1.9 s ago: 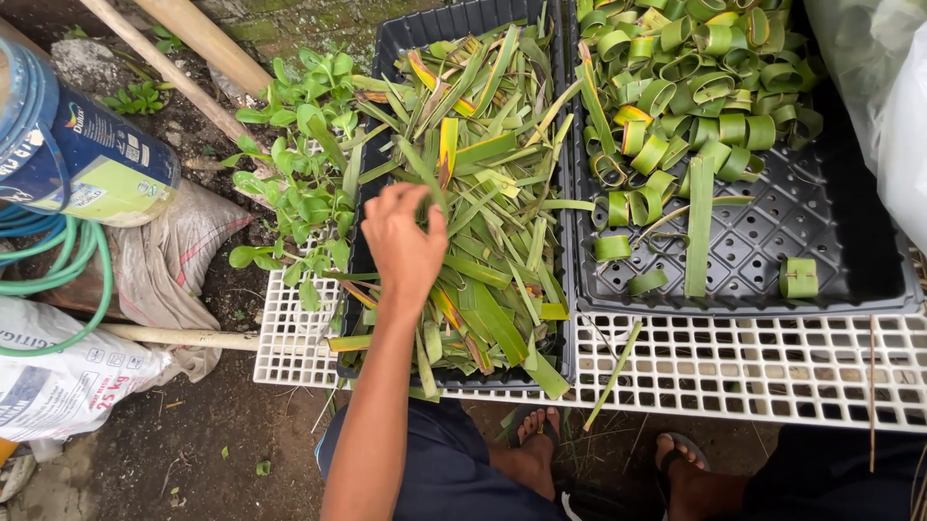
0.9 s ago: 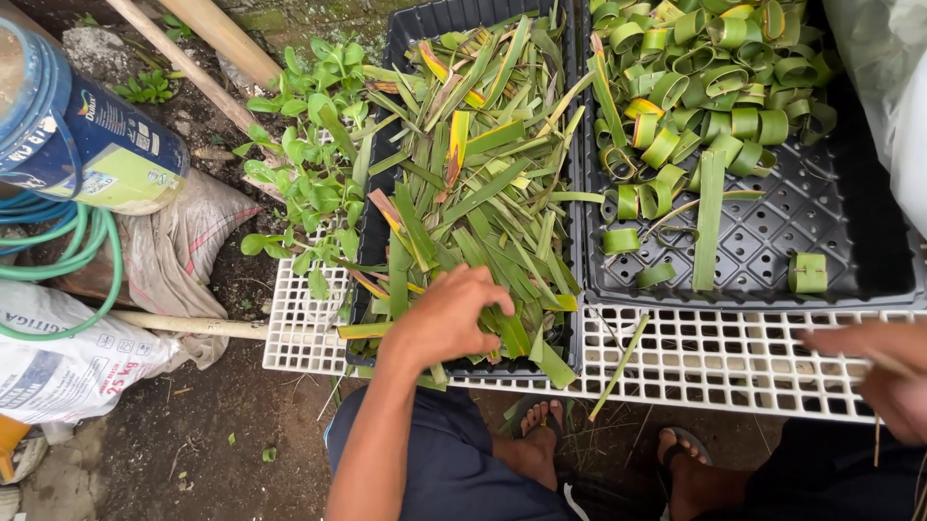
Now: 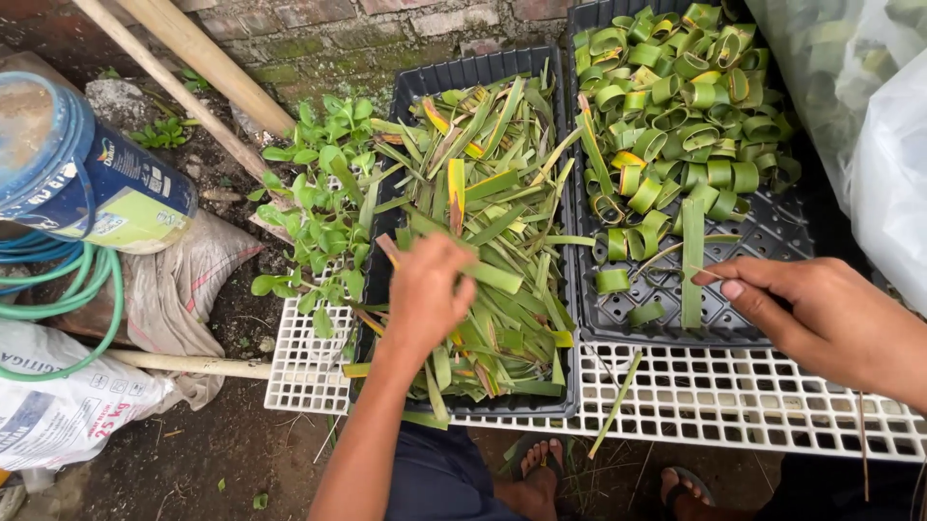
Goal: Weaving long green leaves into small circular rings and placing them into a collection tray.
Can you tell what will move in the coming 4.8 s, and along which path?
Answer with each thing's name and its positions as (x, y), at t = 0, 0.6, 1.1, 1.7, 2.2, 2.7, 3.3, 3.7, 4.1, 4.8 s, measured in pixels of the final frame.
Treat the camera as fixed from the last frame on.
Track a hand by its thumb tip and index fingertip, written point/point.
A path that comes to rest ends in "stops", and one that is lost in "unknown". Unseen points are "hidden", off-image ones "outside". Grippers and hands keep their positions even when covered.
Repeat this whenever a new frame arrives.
thin brown stick: (713, 274) (728, 290) (714, 312) (707, 314) (707, 310) (712, 273) (696, 297) (617, 345) (676, 340) (671, 328)
green leaf strip: hidden hidden hidden hidden hidden hidden (461, 233) (565, 298) (626, 313) (636, 351)
bunch of cut leaf strips: (478, 326) (478, 326) (488, 306) (434, 240) (476, 283) (476, 308) stops
left hand: (467, 282)/(476, 266) (443, 254)/(427, 229) (485, 335)/(520, 272) (411, 243)/(376, 234) (438, 251)/(426, 240) (429, 250)/(413, 230) (447, 221)/(447, 215) (553, 274)/(551, 270) (604, 287)/(603, 275) (623, 337)/(631, 327)
right hand: (731, 292)/(697, 277) (736, 313)/(705, 294) (719, 333)/(690, 313) (709, 341)/(684, 318) (709, 343)/(685, 316) (730, 298)/(703, 269) (719, 312)/(687, 289) (629, 363)/(614, 336) (664, 351)/(650, 339) (652, 360)/(664, 296)

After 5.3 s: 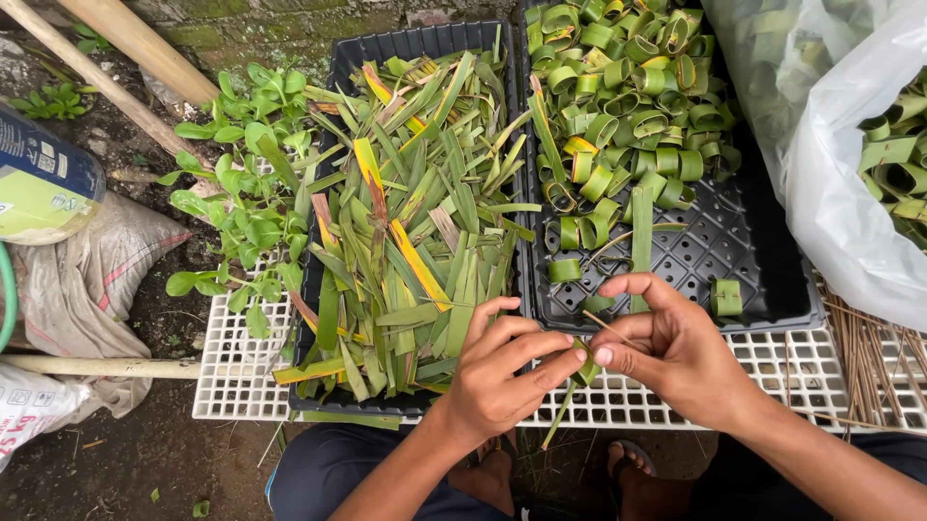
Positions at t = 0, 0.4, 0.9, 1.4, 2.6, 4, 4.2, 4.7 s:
thin brown stick: (610, 329) (616, 318) (599, 314) (594, 336) hidden hidden hidden (623, 363)
green leaf strip: (585, 362) (575, 333) (563, 316) (570, 328) (574, 341) (571, 327) (572, 332) (570, 354)
left hand: (567, 358)/(581, 353) (558, 340)/(556, 330) (571, 338)/(575, 323) (579, 348)/(587, 333) (571, 354)/(578, 329) (569, 347)/(578, 338) (566, 349)/(570, 347) (566, 357)/(571, 354)
right hand: (599, 353)/(596, 299) (599, 350)/(608, 294) (608, 335)/(596, 315) (607, 350)/(600, 332) (592, 355)/(592, 360) (584, 345)/(576, 337) (583, 348)/(576, 343) (578, 365)/(580, 372)

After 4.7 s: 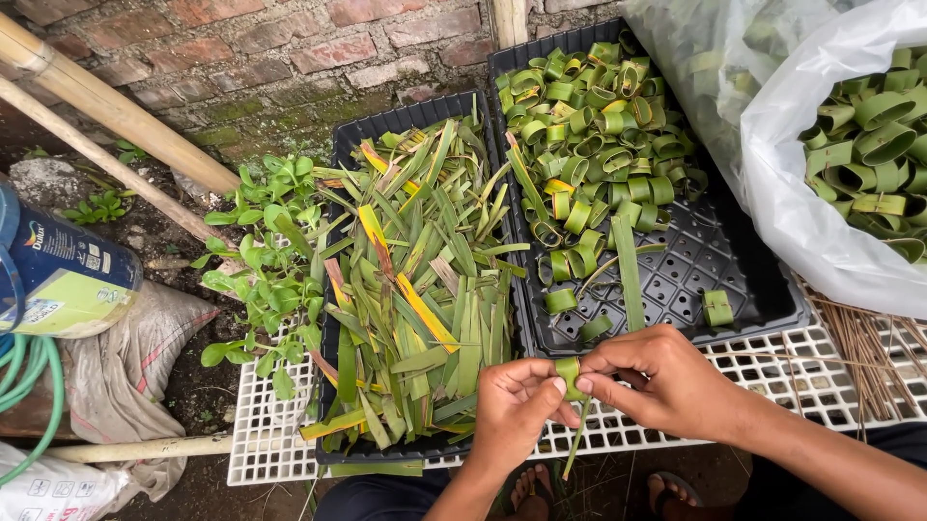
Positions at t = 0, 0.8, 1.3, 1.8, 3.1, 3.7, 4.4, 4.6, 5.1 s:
thin brown stick: (616, 379) hidden hidden (568, 391) hidden hidden (575, 372) (584, 361) (581, 367)
green leaf strip: (569, 378) (565, 358) (542, 352) (535, 351) hidden hidden hidden hidden hidden
green leaf strip with yellow-pink tip: hidden hidden hidden hidden hidden (392, 326) (527, 345) (544, 332) (545, 348)
left hand: (568, 382)/(573, 379) (575, 379)/(580, 365) (552, 366)/(555, 355) (542, 370)/(547, 362) (384, 310)/(371, 290) (395, 346)/(392, 338) (530, 362)/(508, 374) (454, 323)/(457, 318) (529, 355)/(530, 344)
right hand: (575, 386)/(578, 393) (582, 375)/(589, 370) (587, 372)/(576, 370) (587, 380)/(579, 373) (626, 337)/(594, 322) (627, 338)/(595, 324) (563, 381)/(561, 363) (574, 368)/(572, 365) (566, 382)/(562, 379)

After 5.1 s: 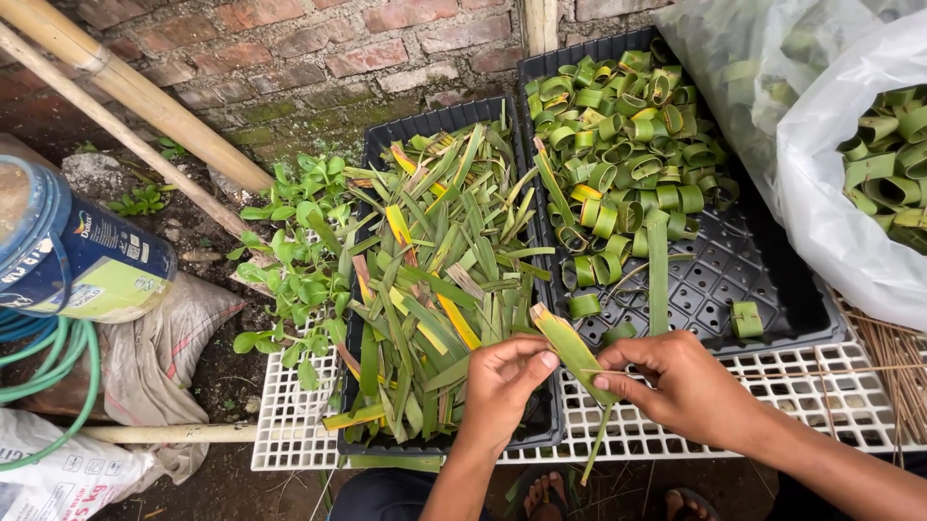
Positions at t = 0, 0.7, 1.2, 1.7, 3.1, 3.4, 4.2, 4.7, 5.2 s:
thin brown stick: (608, 372) (617, 362) (594, 395) (617, 370) hidden hidden (634, 354) stops
green leaf strip with yellow-pink tip: (572, 352) (574, 326) (559, 348) (608, 393) (620, 376) (576, 314) (597, 352) (612, 359) (606, 362)
narrow green leaf sliver: hidden (574, 376) hidden hidden (603, 400) stops
left hand: (556, 357)/(557, 347) (520, 342)/(504, 324) (564, 353)/(569, 356) (583, 372)/(584, 362) (603, 356)/(607, 355) (567, 304)/(572, 304) (585, 338)/(591, 322) (593, 347)/(605, 338) (584, 344)/(599, 341)
right hand: (592, 386)/(588, 383) (597, 371)/(594, 369) (586, 398)/(581, 374) (598, 375)/(591, 365) (618, 351)/(614, 321) (634, 353)/(609, 342) (610, 376)/(625, 321) (618, 369)/(623, 323) (620, 365)/(626, 330)

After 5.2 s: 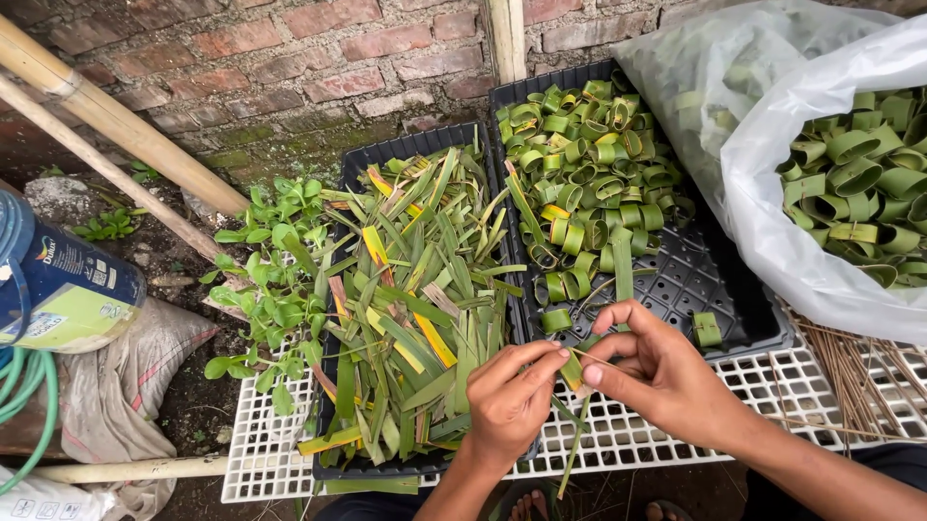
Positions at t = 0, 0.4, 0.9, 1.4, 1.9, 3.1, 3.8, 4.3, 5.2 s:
thin brown stick: (597, 360) (608, 350) (582, 349) (581, 360) hidden hidden hidden hidden hidden
green leaf strip with yellow-pink tip: (574, 372) (574, 352) (554, 343) (558, 349) (566, 354) (578, 349) (577, 369) (577, 358) (572, 355)
left hand: (552, 355)/(566, 351) (563, 364)/(564, 354) (564, 361)/(570, 345) (569, 366)/(577, 348) (571, 371)/(580, 350) (580, 369)/(589, 338) (571, 375)/(577, 372) (571, 367)/(578, 361) (581, 373)/(587, 357)
right hand: (588, 375)/(592, 340) (589, 373)/(606, 344) (595, 363)/(588, 347) (594, 369)/(586, 362) (593, 376)/(598, 370) (589, 368)/(590, 359) (583, 379)/(587, 376) (596, 372)/(590, 364) (594, 378)/(589, 364)

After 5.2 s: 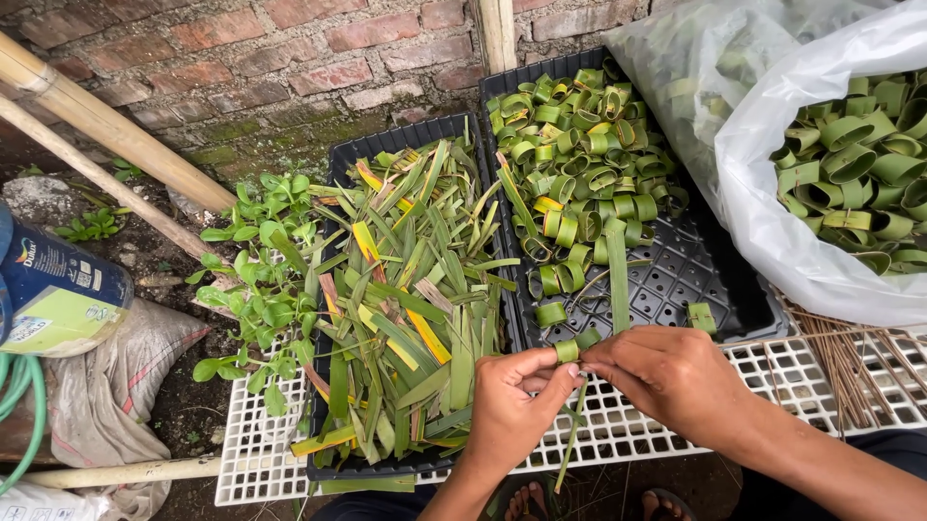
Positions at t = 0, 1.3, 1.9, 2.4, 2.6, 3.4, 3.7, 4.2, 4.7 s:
thin brown stick: hidden (699, 338) (767, 298) hidden hidden hidden hidden hidden hidden
green leaf strip with yellow-pink tip: (566, 352) (579, 353) (587, 315) (594, 283) stops
green leaf strip: hidden hidden hidden hidden (408, 294) (547, 344) (571, 365) (579, 377) (569, 353)
left hand: (576, 369)/(582, 352) (593, 376)/(595, 348) (471, 312)/(472, 291) (376, 309)/(374, 302) (377, 302)/(373, 290) (538, 339)/(536, 312) (555, 351)/(557, 326) (557, 360)/(574, 354) (550, 351)/(549, 330)
right hand: (589, 374)/(584, 360) (592, 373)/(599, 358) (622, 312)/(622, 263) (630, 377)/(580, 357) (594, 440)/(576, 400) (582, 391)/(556, 375) (584, 382)/(595, 317) (598, 378)/(597, 329) (586, 372)/(602, 337)

